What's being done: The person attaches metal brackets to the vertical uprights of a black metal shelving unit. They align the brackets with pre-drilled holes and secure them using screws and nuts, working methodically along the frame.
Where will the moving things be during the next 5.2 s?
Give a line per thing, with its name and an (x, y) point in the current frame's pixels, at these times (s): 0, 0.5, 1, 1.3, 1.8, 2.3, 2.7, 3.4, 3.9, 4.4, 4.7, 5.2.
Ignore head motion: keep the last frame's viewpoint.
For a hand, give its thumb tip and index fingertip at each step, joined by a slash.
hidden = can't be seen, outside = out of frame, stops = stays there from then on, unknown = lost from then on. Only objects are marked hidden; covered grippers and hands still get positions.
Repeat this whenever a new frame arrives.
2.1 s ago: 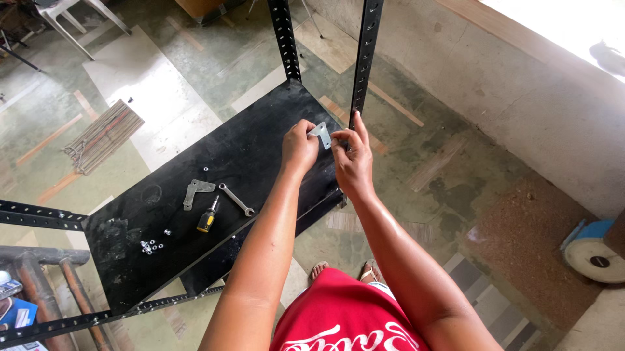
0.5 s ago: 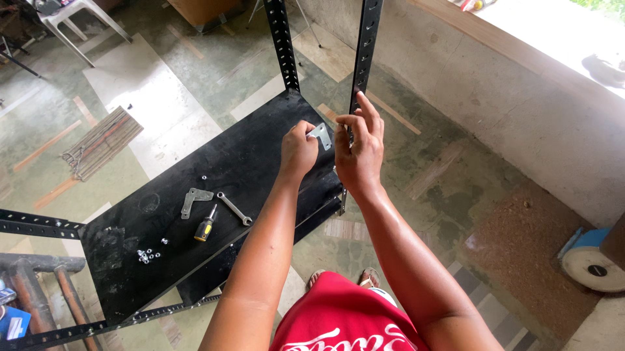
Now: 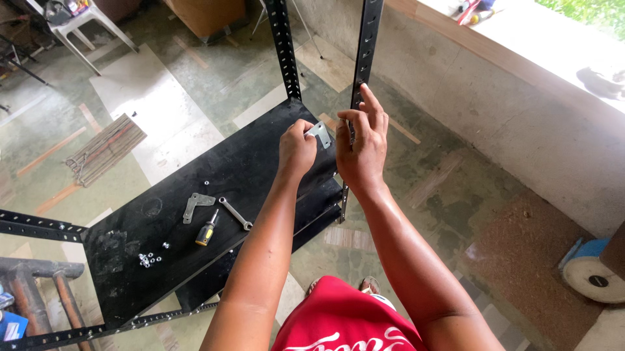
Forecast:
silver L-shaped metal bracket: (319, 132) (339, 79) (331, 90) (332, 89) (326, 85) (325, 83) (325, 84) (325, 83) (324, 86) stops
left hand: (309, 133)/(311, 130) (333, 78)/(332, 78) (338, 91)/(350, 82) (343, 89)/(350, 82) (340, 85)/(343, 77) (340, 82)/(343, 75) (340, 82)/(344, 77) (341, 84)/(344, 72) (339, 88)/(343, 77) (336, 104)/(344, 81) (333, 105)/(343, 76) (328, 102)/(340, 75)
right hand: (344, 122)/(343, 118) (343, 117)/(343, 111) (341, 117)/(340, 110) (345, 116)/(342, 111) (362, 107)/(362, 97) (349, 101)/(351, 94) (345, 103)/(349, 97) (345, 101)/(347, 97) (345, 98)/(347, 83) (350, 102)/(345, 81) (344, 96)/(359, 60) (347, 95)/(330, 64)

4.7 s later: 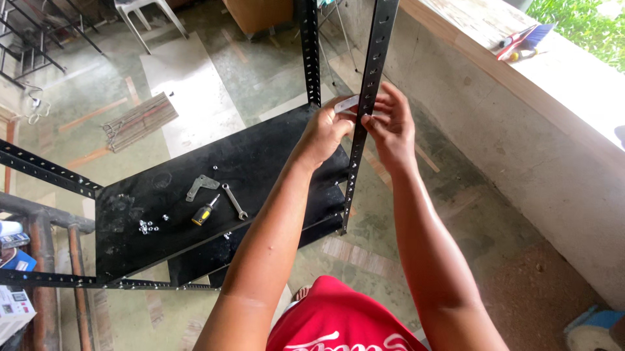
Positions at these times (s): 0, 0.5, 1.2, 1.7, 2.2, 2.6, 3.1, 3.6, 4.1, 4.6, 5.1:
silver L-shaped metal bracket: (348, 103) (347, 107) (354, 102) (378, 107) (369, 121) (372, 124) (365, 130) (359, 131) (354, 131) stops
left hand: (350, 123)/(365, 97) (346, 120)/(362, 96) (316, 145)/(319, 126) (220, 183)/(223, 179) (216, 177)/(218, 179) (219, 176)/(219, 174) (374, 122)/(379, 126) (370, 120)/(372, 127) (363, 122)/(367, 129) stops
right hand: (363, 116)/(382, 84) (365, 116)/(352, 84) (366, 113)/(358, 93) (386, 118)/(380, 95) (376, 135)/(373, 107) (380, 139)/(377, 110) (375, 143)/(371, 117) (374, 142)/(367, 116) (371, 143)/(361, 115) stops

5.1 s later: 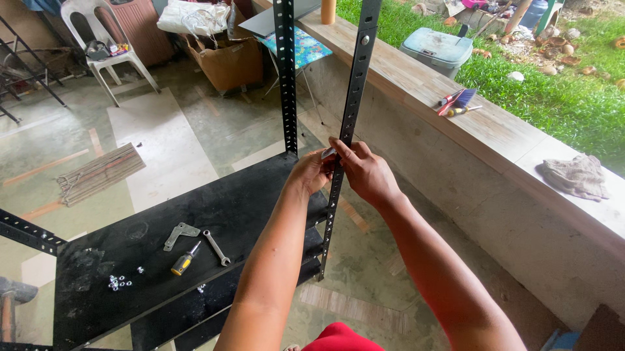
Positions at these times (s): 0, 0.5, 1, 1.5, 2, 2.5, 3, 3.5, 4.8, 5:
silver L-shaped metal bracket: (328, 153) (327, 153) (328, 154) (327, 158) (328, 158) (334, 175) (334, 176) (336, 178) (301, 216) (301, 216)
left hand: (336, 144)/(338, 150) (335, 144)/(338, 151) (337, 147)/(340, 151) (342, 152)/(341, 157) (341, 152)/(342, 156) (342, 153)/(347, 152) (344, 153)/(349, 153) (344, 156)/(349, 156) (132, 282)/(131, 278) (123, 290)/(91, 279)
right hand: (343, 161)/(332, 138) (341, 162)/(330, 138) (341, 163)/(331, 138) (344, 164)/(350, 165) (346, 161)/(349, 166) (348, 160)/(351, 167) (349, 160)/(352, 170) (348, 160)/(351, 169) (158, 279)/(161, 274) (146, 281)/(142, 265)

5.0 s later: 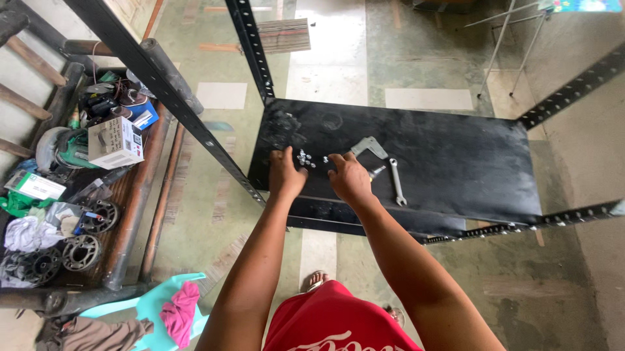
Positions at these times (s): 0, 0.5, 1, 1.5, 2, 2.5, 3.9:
silver L-shaped metal bracket: (369, 144) (369, 144) (372, 155) (375, 167) (378, 157) (389, 160) (374, 139)
silver L-shaped metal bracket: (369, 145) (369, 145) (372, 156) (375, 167) (378, 157) (388, 159) (377, 144)
silver combination wrench: (397, 182) (397, 182) (397, 182) (397, 182) (397, 182) (385, 199) (417, 162)
stubby black and yellow screwdriver: (374, 174) (374, 174) (374, 174) (374, 174) (374, 174) hidden (359, 185)
pile of small silver nuts and screws: (306, 159) (322, 166) (341, 152) (371, 156) (375, 146) (349, 124) (349, 124)
left hand: (306, 168)/(290, 145) (317, 164)/(319, 158) (338, 150)/(340, 150) (367, 160)/(369, 147) (365, 162)/(371, 148) (379, 160)/(378, 161) (368, 152)/(362, 150)
right hand: (330, 172)/(331, 156) (326, 170)/(327, 168) (345, 160)/(345, 159) (381, 162)/(381, 154) (381, 169)/(393, 156) (395, 176)/(398, 171) (342, 199)/(348, 184)

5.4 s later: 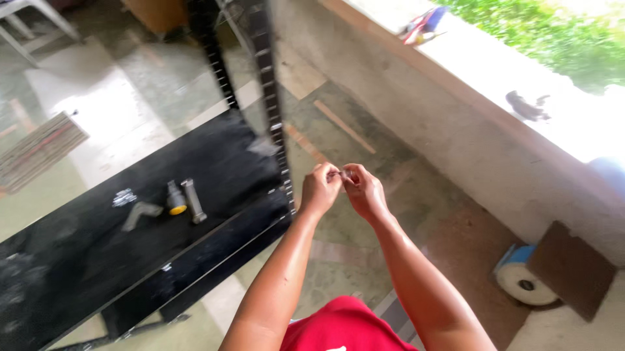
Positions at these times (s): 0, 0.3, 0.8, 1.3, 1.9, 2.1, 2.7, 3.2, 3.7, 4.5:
silver L-shaped metal bracket: (344, 175) (373, 133) (348, 67) (266, 25) (143, 5) (114, 9) (120, 71) (164, 48) (190, 45) (183, 31)
left hand: (339, 174)/(337, 173) (367, 127)/(365, 124) (346, 76)/(338, 67) (273, 36)/(270, 32) (158, 19)/(148, 11) (136, 26)/(123, 18) (131, 58)/(133, 60) (174, 72)/(176, 78) (220, 90)/(239, 98) (209, 81)/(229, 81)
right hand: (343, 177)/(347, 168) (378, 127)/(378, 123) (362, 71)/(360, 68) (274, 26)/(275, 26) (154, 2)/(154, 10) (123, 4)/(119, 13) (119, 67)/(108, 73) (154, 45)/(156, 50) (180, 43)/(182, 48) (175, 29)/(177, 34)

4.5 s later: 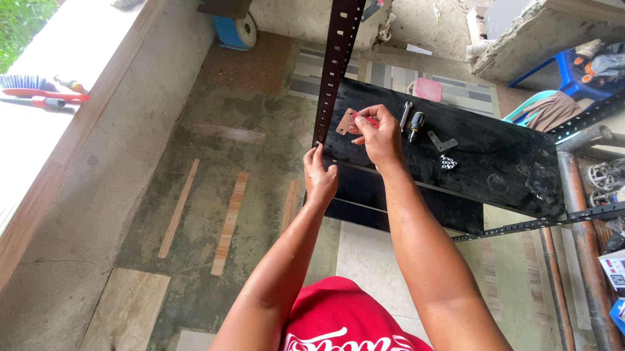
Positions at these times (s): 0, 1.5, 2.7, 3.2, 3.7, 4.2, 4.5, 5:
silver L-shaped metal bracket: (351, 120) (351, 117) (351, 115) (351, 113) (351, 82) (345, 70) (344, 72) hidden
left hand: (331, 165)/(320, 143) (332, 156)/(321, 117) (332, 131)/(327, 89) (330, 120)/(333, 73) (325, 108)/(335, 66) (319, 81)/(319, 44) (319, 66)/(335, 36) (325, 47)/(340, 31)
right hand: (358, 116)/(358, 115) (359, 113)/(359, 113) (359, 111)/(359, 110) (359, 107)/(359, 107) (357, 73)/(356, 69) (352, 65)/(342, 63) (349, 67)/(340, 66) (346, 68)/(340, 66)

